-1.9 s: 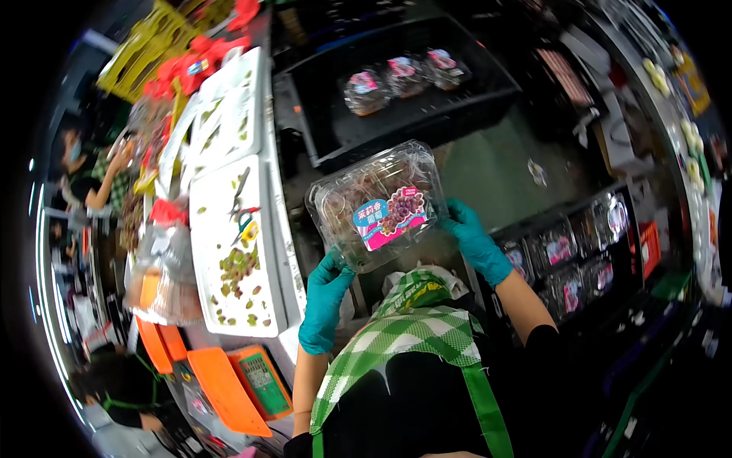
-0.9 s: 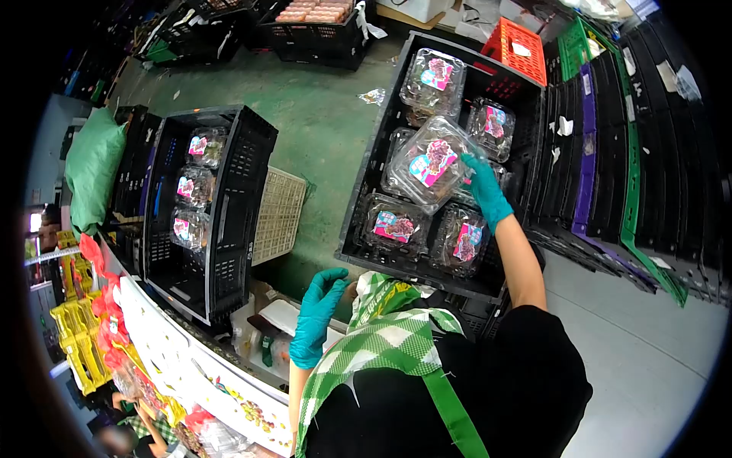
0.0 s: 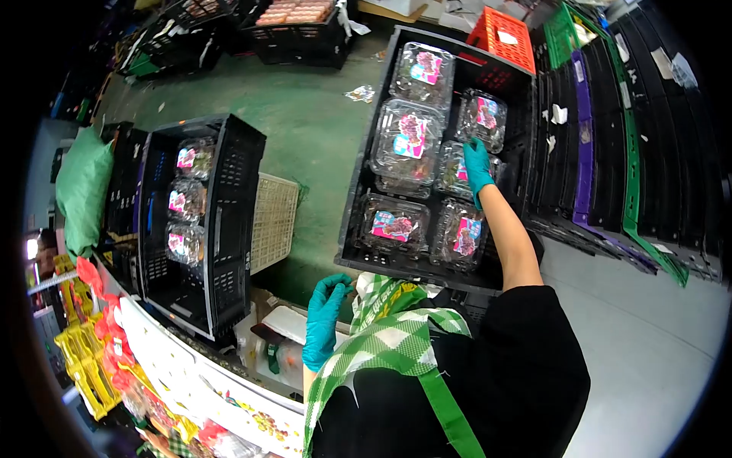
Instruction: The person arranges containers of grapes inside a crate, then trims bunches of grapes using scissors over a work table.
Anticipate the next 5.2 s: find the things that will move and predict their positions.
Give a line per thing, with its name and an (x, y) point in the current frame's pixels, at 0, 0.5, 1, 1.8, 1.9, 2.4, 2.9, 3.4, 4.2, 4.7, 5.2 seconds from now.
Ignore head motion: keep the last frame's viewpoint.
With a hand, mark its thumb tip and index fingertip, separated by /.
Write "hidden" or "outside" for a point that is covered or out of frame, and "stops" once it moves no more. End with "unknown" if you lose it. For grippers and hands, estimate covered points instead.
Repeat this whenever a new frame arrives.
clear plastic grape container with pink label: (483, 119) (481, 117) (476, 117) (520, 140) (514, 168) (489, 159) (474, 158) (475, 165) (367, 261) hidden hidden
clear plastic grape container with pink label: (461, 171) (461, 171) (461, 171) (469, 134) (475, 128) (480, 106) (480, 106) (480, 106) (480, 106) hidden hidden
left hand: (341, 287)/(343, 278) (370, 247)/(371, 241) (452, 184)/(453, 186) (462, 151)/(466, 148) (463, 139)/(464, 136) (478, 91)/(476, 88) (400, 232)/(402, 219) (368, 238)/(369, 223) (265, 375)/(257, 363) (246, 401)/(242, 391) (231, 434)/(231, 429)
right hand: (462, 141)/(469, 138) (480, 127)/(507, 133) (480, 118)/(486, 130) (541, 162)/(537, 159) (536, 200)/(530, 194) (498, 174)/(499, 180) (482, 165)/(492, 164) (483, 180)/(495, 161) (251, 339)/(230, 331) (225, 398)/(217, 398) (200, 435)/(200, 437)

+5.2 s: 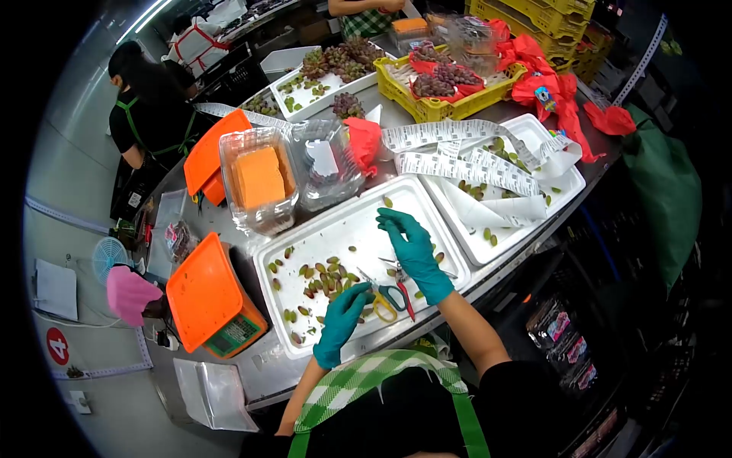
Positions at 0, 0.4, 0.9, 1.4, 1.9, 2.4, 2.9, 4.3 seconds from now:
bunch of purple-green grapes: (348, 108) (348, 108) (348, 108) (351, 103) (324, 101) (250, 295) (237, 317) (255, 319)
left hand: (362, 297)/(367, 287) (341, 287)/(345, 277) (333, 269)/(338, 264) (336, 265)/(339, 261) (329, 250)/(332, 237) (222, 291)/(245, 264) (213, 314)/(228, 290) (224, 320)/(243, 297)
right hand: (388, 225)/(385, 212) (381, 135)/(380, 132) (329, 107)/(354, 85) (353, 85)/(344, 93) (331, 75)/(309, 85) (214, 284)/(234, 269) (236, 337)/(232, 300) (268, 317)/(264, 303)

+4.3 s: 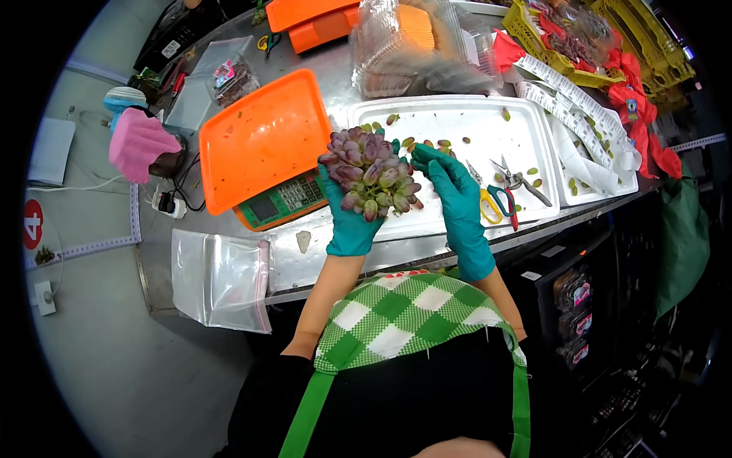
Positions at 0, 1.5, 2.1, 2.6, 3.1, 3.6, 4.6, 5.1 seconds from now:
scissors with yellow and teal handles: (487, 198) (431, 228) (440, 223) (444, 225) (447, 229) (442, 222) (442, 225) (467, 201)
left hand: (325, 162)/(365, 138) (315, 156)/(344, 133) (329, 147)/(352, 126) (327, 149)/(357, 131) (323, 156)/(347, 131) (330, 158)/(352, 134) (333, 164)/(354, 140) (323, 160)/(356, 137)
right hand: (431, 165)/(423, 148) (431, 238)/(426, 205) (440, 234)/(442, 204) (444, 233)/(447, 196) (448, 236)/(450, 207) (445, 234)/(449, 196) (440, 239)/(444, 204) (459, 219)/(470, 183)

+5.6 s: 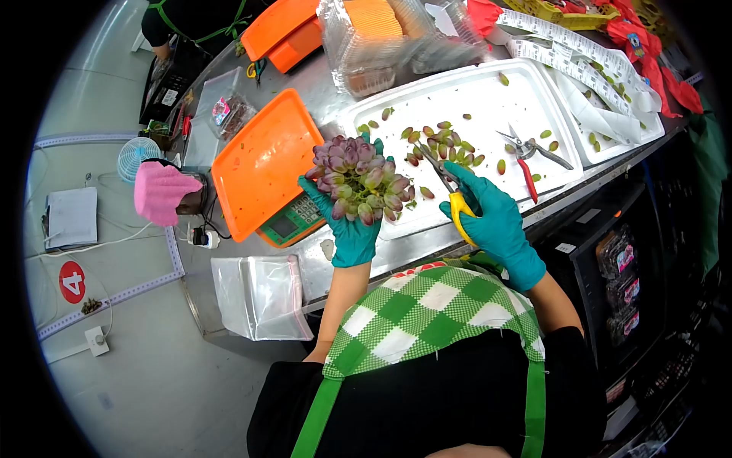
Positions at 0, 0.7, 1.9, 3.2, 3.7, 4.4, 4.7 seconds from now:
bunch of purple-green grapes: (359, 179) (345, 182) (336, 187) (401, 182) (379, 195) stops
scissors with yellow and teal handles: (452, 192) (443, 221) (459, 203) (478, 183) (465, 186) (446, 215) (445, 211)
left hand: (310, 179)/(349, 146) (289, 191)/(323, 149) (289, 192)/(322, 159) (374, 171)/(388, 152) (337, 187)/(386, 164) (354, 185)/(367, 167) (359, 193)/(361, 169)
right hand: (451, 211)/(453, 167) (447, 233)/(435, 193) (455, 221)/(449, 199) (412, 176)/(412, 139) (454, 169)/(458, 142) (453, 230)/(440, 188) (452, 228)/(444, 187)

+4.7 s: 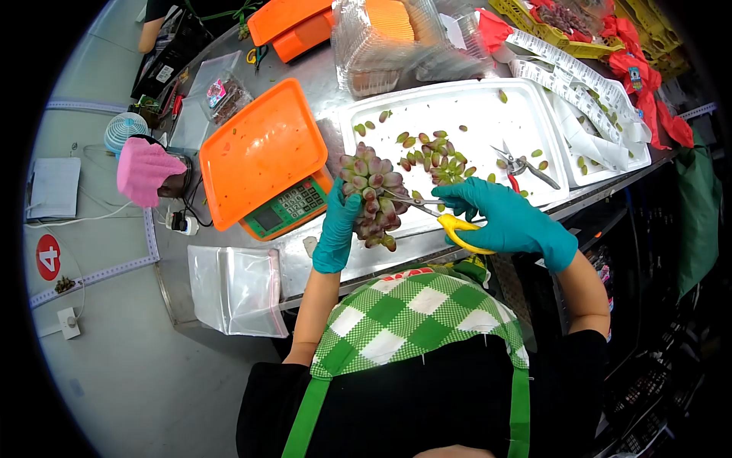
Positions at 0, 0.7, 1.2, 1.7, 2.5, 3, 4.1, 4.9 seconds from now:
bunch of purple-green grapes: (373, 195) (382, 199) (386, 201) (400, 213) (388, 201) stops
scissors with yellow and teal handles: (441, 218) (441, 207) (452, 206) (466, 225) (489, 178) (473, 214) (457, 209) (452, 211)
left hand: (358, 192)/(359, 167) (354, 181)/(377, 169) (380, 182)/(382, 165) (401, 205)/(398, 177) (376, 179)/(388, 168) (386, 189)/(383, 165) (353, 182)/(382, 170) (363, 187)/(376, 170)
right hand: (450, 234)/(443, 194) (457, 211)/(440, 174) (467, 216)/(449, 176) (478, 234)/(467, 201) (498, 187)/(486, 136) (483, 219)/(464, 190) (468, 220)/(453, 188) (467, 221)/(457, 195)

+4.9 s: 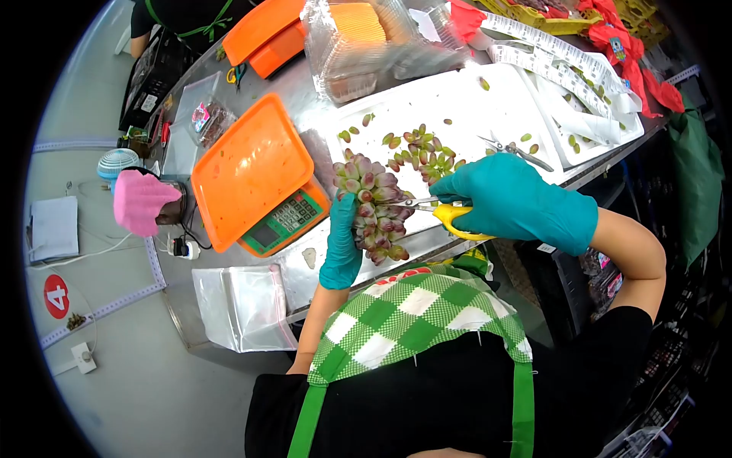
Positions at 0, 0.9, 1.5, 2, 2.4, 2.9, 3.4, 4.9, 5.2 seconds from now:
bunch of purple-green grapes: (374, 206) (372, 206) (379, 215) (379, 205) (385, 191) (381, 187) (368, 196) (382, 199) (381, 199)
scissors with yellow and teal handles: (440, 210) (450, 206) (423, 202) (438, 195) (433, 176) (425, 172) (450, 213) (446, 198) (450, 206)
left hand: (349, 195)/(362, 176) (340, 188)/(364, 167) (349, 194)/(375, 175) (353, 185)/(376, 174) (369, 165)/(378, 154) (336, 172)/(382, 158) (333, 188)/(365, 169) (350, 186)/(379, 175) (351, 188)/(377, 175)
right hand: (455, 218)/(443, 193) (466, 208)/(444, 174) (461, 204)/(430, 172) (469, 192)/(445, 163) (423, 183)/(420, 158) (418, 184)/(409, 166) (467, 218)/(439, 179) (472, 190)/(455, 173) (464, 218)/(451, 187)

